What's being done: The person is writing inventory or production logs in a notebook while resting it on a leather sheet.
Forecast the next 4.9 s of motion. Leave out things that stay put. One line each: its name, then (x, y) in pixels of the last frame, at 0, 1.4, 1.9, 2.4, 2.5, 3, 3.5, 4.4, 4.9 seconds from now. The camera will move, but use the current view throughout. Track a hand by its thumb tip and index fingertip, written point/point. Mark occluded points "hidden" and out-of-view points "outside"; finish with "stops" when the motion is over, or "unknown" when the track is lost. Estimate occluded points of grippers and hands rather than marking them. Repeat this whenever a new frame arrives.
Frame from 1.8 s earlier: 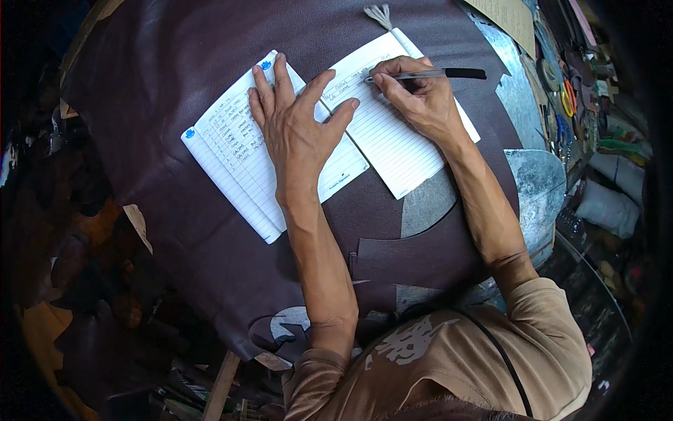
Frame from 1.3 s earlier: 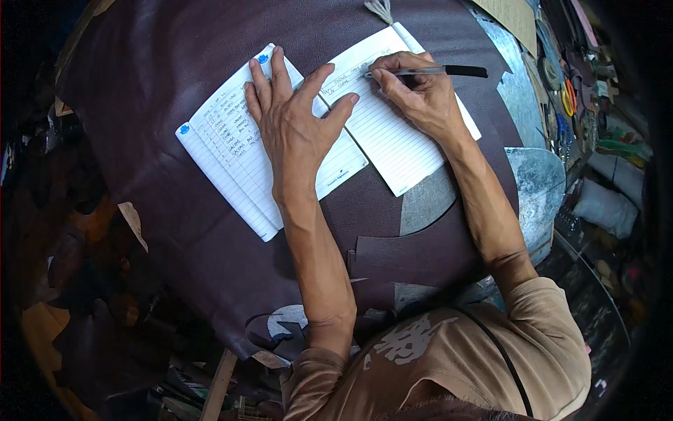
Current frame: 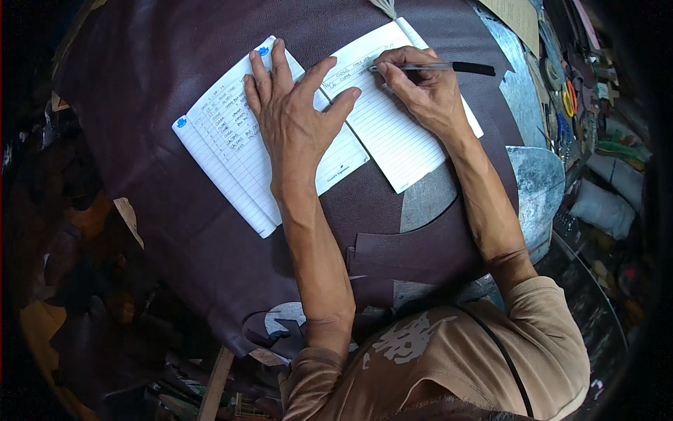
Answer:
clear ballpoint pen with black cap: (433, 66) (440, 65) (438, 67) (437, 66) (436, 67) (476, 55) (454, 65) (464, 58) (475, 59)
right hand: (382, 71)/(378, 67) (386, 66)/(382, 64) (387, 67)/(383, 64) (386, 67)/(382, 64) (385, 66)/(381, 63) (430, 36)/(420, 28) (409, 53)/(399, 42) (422, 46)/(414, 35) (433, 40)/(428, 32)

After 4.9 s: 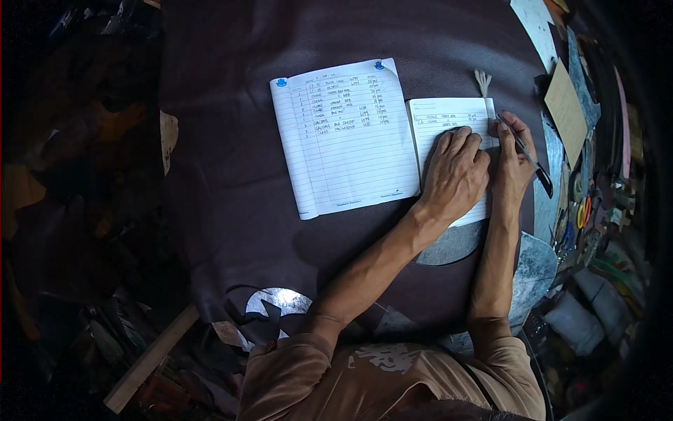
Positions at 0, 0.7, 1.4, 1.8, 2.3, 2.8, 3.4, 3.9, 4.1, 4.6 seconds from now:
clear ballpoint pen with black cap: (526, 153) (519, 160) (515, 159) (512, 163) (518, 155) (506, 151) stops
left hand: (483, 169)/(480, 159) (476, 162)/(474, 153) (479, 164)/(477, 154) (478, 163)/(476, 155) (478, 162)/(475, 156) (468, 157)/(465, 154) (468, 161)/(462, 160) (467, 162)/(460, 160) (470, 161)/(463, 161) (466, 160)/(466, 154)
right hand: (502, 125)/(500, 117) (491, 131)/(490, 124) (488, 131)/(486, 126) (489, 130)/(487, 121) (489, 131)/(487, 124) (479, 130)/(476, 123) (473, 130)/(467, 125) stops

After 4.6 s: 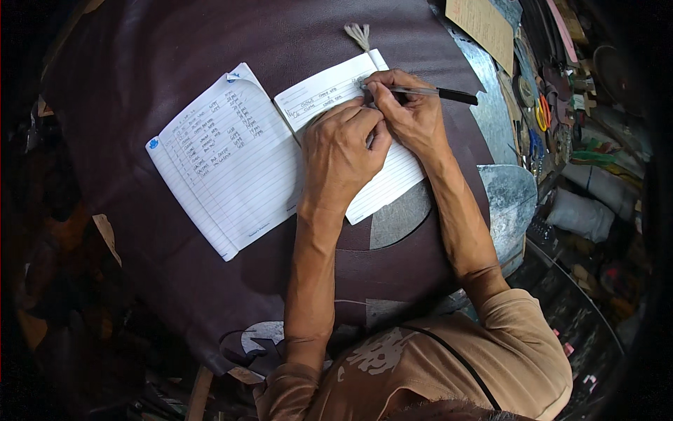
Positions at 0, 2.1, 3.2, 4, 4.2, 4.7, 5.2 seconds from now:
clear ballpoint pen with black cap: (421, 91) (454, 90) (399, 118) (404, 105) (399, 100) (394, 98) (393, 99)
left hand: (378, 122)/(375, 115) (332, 110)/(333, 100) (309, 119)/(279, 92) (373, 154)/(364, 142) (368, 151)/(355, 139) (367, 149)/(355, 141) (367, 151)/(355, 148)
right hand: (373, 87)/(368, 84) (408, 73)/(398, 68) (346, 113)/(348, 110) (355, 96)/(348, 84) (348, 101)/(345, 94) (344, 104)/(342, 100) (343, 107)/(340, 101)

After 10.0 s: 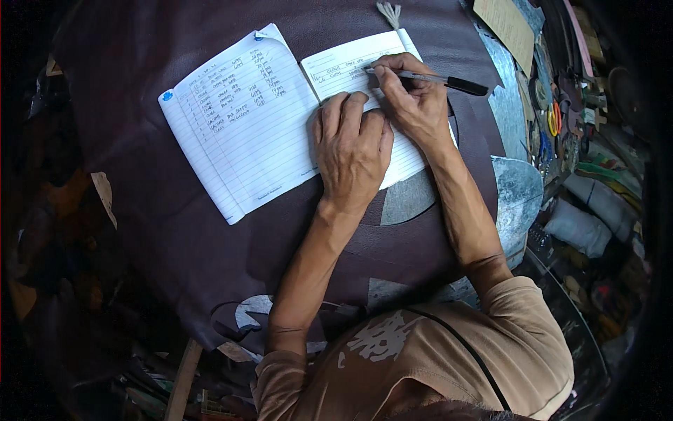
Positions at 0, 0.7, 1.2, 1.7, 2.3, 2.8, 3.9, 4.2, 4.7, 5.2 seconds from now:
clear ballpoint pen with black cap: (429, 78) (486, 79) (481, 73) (451, 64) (441, 67) (442, 68) (432, 75) stops
right hand: (379, 75)/(377, 74) (452, 46)/(452, 36) (448, 44)/(448, 34) (408, 58)/(401, 58) (396, 64)/(393, 63) (398, 64)/(394, 62) (385, 70)/(381, 67) stops

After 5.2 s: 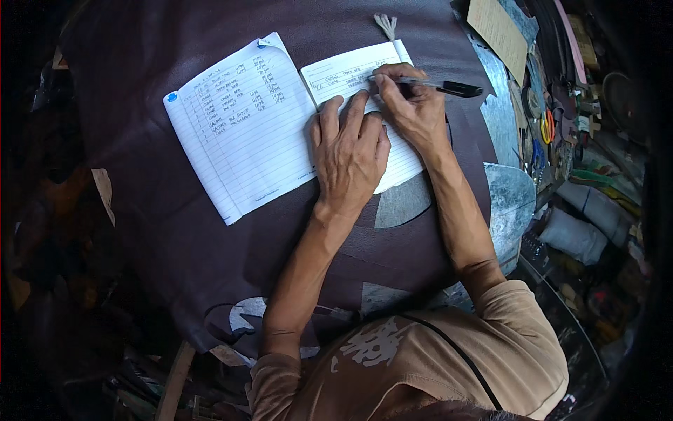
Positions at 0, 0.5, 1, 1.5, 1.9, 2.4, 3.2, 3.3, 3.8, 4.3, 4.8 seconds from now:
clear ballpoint pen with black cap: (426, 83) (422, 84) (425, 83) (444, 73) (439, 75) (436, 75) (441, 76) (458, 76) (427, 99) (432, 96) (421, 95)
right hand: (380, 80)/(378, 76) (378, 80)/(377, 77) (380, 79)/(379, 76) (403, 67)/(397, 68) (396, 72)/(390, 74) (394, 74)/(390, 74) (399, 72)/(394, 70) (411, 67)/(403, 63) (386, 79)/(377, 73) (401, 71)/(384, 65) (381, 78)/(376, 73)

